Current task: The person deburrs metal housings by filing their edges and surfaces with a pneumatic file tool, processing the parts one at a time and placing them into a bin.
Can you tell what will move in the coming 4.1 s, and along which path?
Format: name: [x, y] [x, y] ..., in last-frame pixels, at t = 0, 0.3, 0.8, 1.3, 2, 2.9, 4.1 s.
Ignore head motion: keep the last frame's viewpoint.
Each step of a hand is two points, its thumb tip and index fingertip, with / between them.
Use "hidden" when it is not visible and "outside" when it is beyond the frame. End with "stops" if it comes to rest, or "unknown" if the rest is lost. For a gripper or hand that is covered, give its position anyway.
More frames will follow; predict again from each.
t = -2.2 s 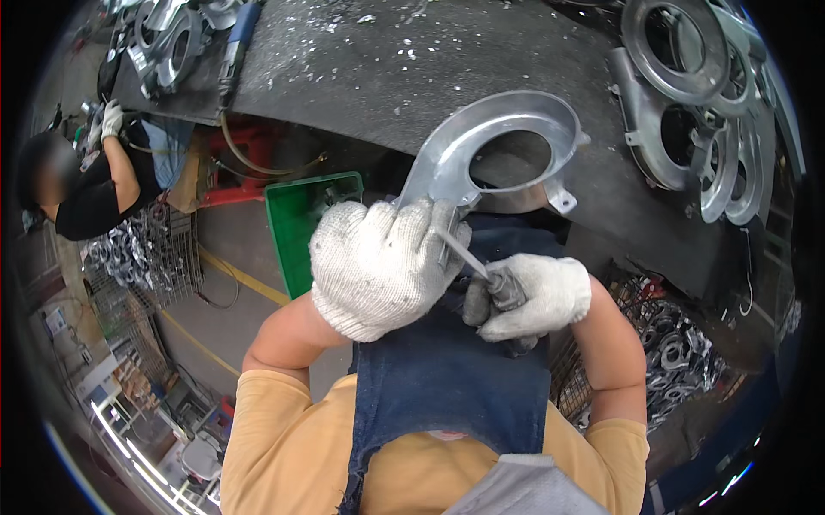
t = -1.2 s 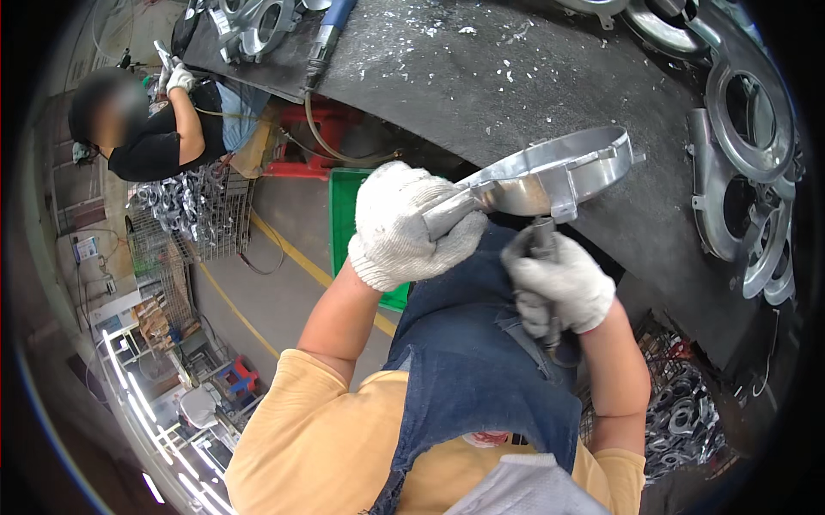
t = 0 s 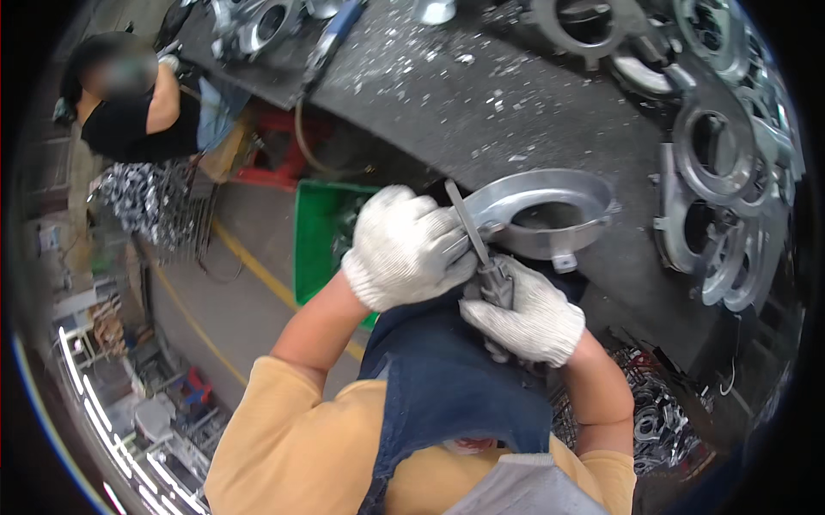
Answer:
pneumatic file tool: [494, 279] [476, 321] [583, 345] [610, 332] [581, 289] [574, 313] [564, 284]
metal spiral housing: [531, 214] [352, 230] hidden hidden hidden hidden hidden
metal spiral housing: [713, 133] [713, 133] [713, 133] [575, 199] [509, 111] [536, 157] [540, 169]
left hand: [461, 253]/[470, 235] [303, 261]/[299, 250] [673, 211]/[682, 169] [486, 179]/[518, 182] [479, 106]/[489, 84] [503, 162]/[519, 139] [493, 136]/[494, 102]
right hand: [457, 319]/[469, 305] [467, 352]/[464, 322] [548, 382]/[582, 346] [570, 354]/[608, 327] [571, 340]/[587, 294] [571, 352]/[583, 302] [564, 317]/[572, 270]

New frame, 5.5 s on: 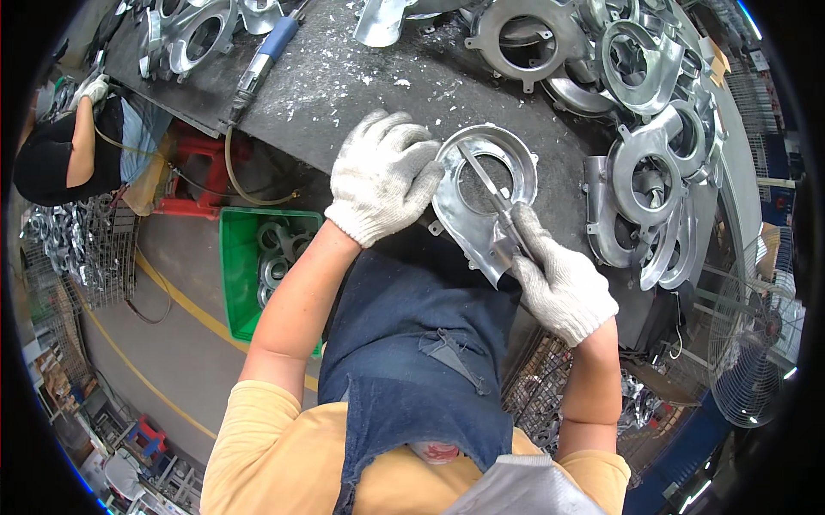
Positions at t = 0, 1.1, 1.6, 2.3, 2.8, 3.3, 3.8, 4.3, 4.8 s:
pneumatic file tool: [512, 229] [551, 243] [564, 251] [555, 258] [558, 255] [597, 303] [531, 283] [554, 274] [559, 263]
metal spiral housing: [482, 193] [492, 207] [501, 217] [497, 222] [497, 219] [478, 222] [470, 226] stops
left hand: [432, 168]/[434, 148] [451, 209]/[452, 184] [475, 250]/[460, 237] [486, 287]/[482, 258] [487, 283]/[478, 260] [470, 281]/[451, 267] [465, 277]/[442, 273] [453, 243]/[427, 248] [455, 268]/[435, 266]
right hand: [522, 258]/[521, 213] [558, 283]/[564, 235] [568, 276]/[571, 229] [562, 303]/[575, 248] [572, 298]/[574, 242] [557, 328]/[577, 292] [508, 307]/[511, 273] [535, 294]/[566, 247] [536, 277]/[561, 245]

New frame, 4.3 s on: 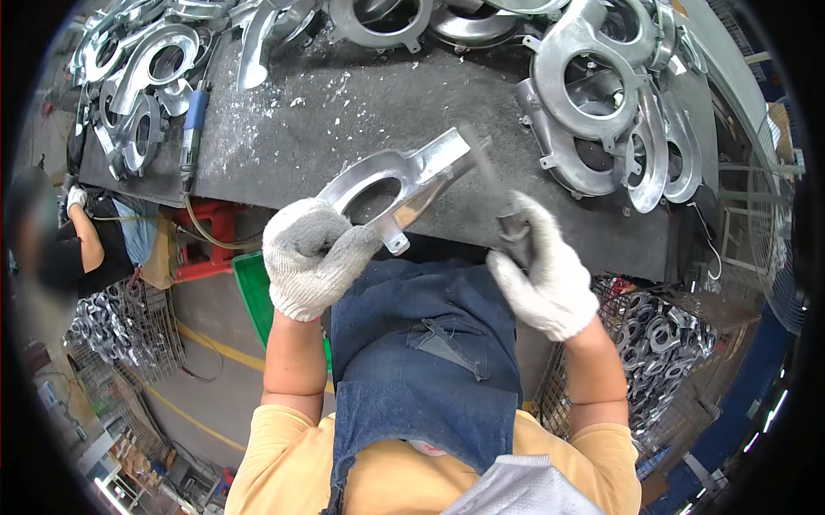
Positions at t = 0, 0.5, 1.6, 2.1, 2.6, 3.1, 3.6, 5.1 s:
pneumatic file tool: [513, 229] [519, 214] [478, 245] [483, 294] [520, 243] [473, 258] [469, 312] [481, 311]
metal spiral housing: [387, 198] [391, 203] [378, 203] [401, 208] [411, 215] [391, 207] [376, 216] [374, 179]
left hand: [377, 231]/[353, 244] [389, 255]/[363, 259] [350, 253]/[326, 253] [408, 267]/[383, 264] [443, 268]/[406, 281] [408, 260]/[373, 266] [351, 230]/[342, 239] [415, 241]/[399, 231]
right hand: [497, 257]/[519, 194] [497, 237]/[515, 194] [463, 258]/[482, 221] [473, 316]/[470, 280] [503, 255]/[519, 232] [451, 274]/[465, 243] [481, 325]/[466, 311] [479, 358]/[464, 340]

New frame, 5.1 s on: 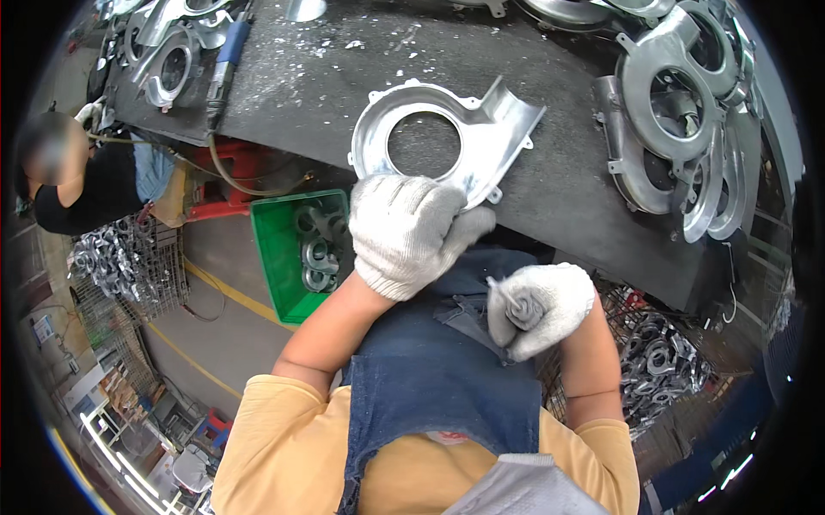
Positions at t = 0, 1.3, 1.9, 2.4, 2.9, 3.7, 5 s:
pneumatic file tool: [520, 306] [545, 255] [509, 277] [539, 294] [538, 280] [515, 319] [538, 254]
metal spiral housing: [436, 145] [474, 149] [460, 195] [456, 186] [468, 180] [440, 132] [460, 146]
left hand: [468, 222]/[455, 208] [495, 283]/[485, 219] [427, 287]/[439, 244] [426, 278]/[445, 246] [445, 297]/[445, 228] [478, 233]/[484, 183] [483, 226]/[484, 196]
right hand: [508, 355]/[497, 334] [509, 272]/[520, 252] [479, 276]/[496, 258] [534, 321]/[532, 285] [530, 289]/[539, 267] [502, 363]/[487, 341] [502, 277]/[508, 259]

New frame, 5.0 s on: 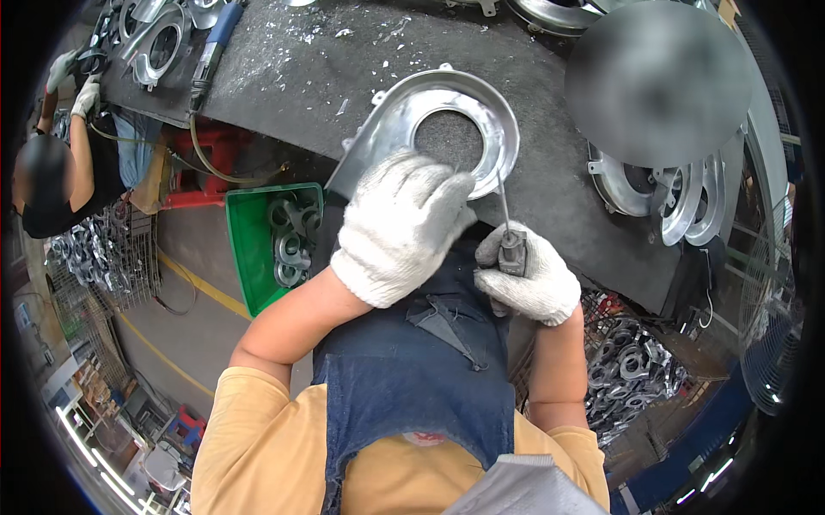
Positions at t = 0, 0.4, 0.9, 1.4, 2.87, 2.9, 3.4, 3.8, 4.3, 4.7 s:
pneumatic file tool: [512, 250] [501, 250] [496, 321] [521, 326] [509, 265] [513, 270] [444, 328] [451, 292] [484, 259] [494, 235]
metal spiral housing: [436, 138] [445, 137] [433, 176] [441, 178] [484, 188] [485, 188] [465, 204] [466, 203] [436, 178] [432, 179]
left hand: [456, 219]/[458, 187] [370, 196]/[377, 152] [361, 217]/[370, 176] [363, 217]/[384, 178] [460, 275]/[466, 242] [458, 276]/[465, 242] [401, 276]/[418, 242] [396, 270]/[410, 243] [375, 239]/[372, 221] [353, 235]/[361, 220]
right hand: [474, 272]/[481, 254] [473, 249]/[490, 234] [498, 335]/[491, 308] [525, 339]/[524, 311] [490, 264]/[513, 243] [487, 266]/[513, 245] [434, 353]/[428, 324] [425, 315]/[435, 289] [454, 303]/[453, 283] [459, 262]/[456, 245]

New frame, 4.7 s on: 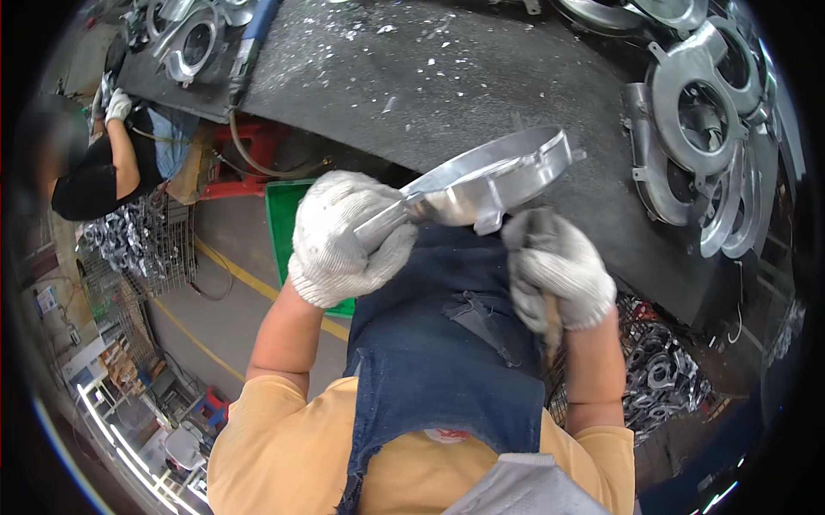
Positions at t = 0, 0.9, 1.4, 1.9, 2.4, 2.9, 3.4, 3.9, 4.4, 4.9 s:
pneumatic file tool: [539, 238] [579, 310] [621, 308] [576, 275] [564, 292] [547, 275] [552, 265] [544, 251] [511, 218] [522, 184]
metal spiral housing: hidden [700, 112] [701, 120] [491, 152] [488, 150] [491, 150] [485, 148] stops
left hand: [400, 233]/[409, 218] [192, 246]/[199, 235] [659, 155]/[674, 129] [476, 84]/[464, 68] [446, 105]/[471, 84] [453, 105]/[472, 85] [451, 109]/[472, 82] [445, 101]/[446, 77] [441, 100]/[444, 83] [439, 102]/[438, 95]
right hand: [504, 264]/[501, 246] [581, 282]/[561, 244] [579, 318]/[621, 293] [562, 322]/[585, 273] [565, 341]/[558, 301] [545, 334]/[552, 278] [552, 320]/[553, 261] [554, 304]/[541, 249] [529, 271]/[523, 216] [541, 242]/[537, 193]

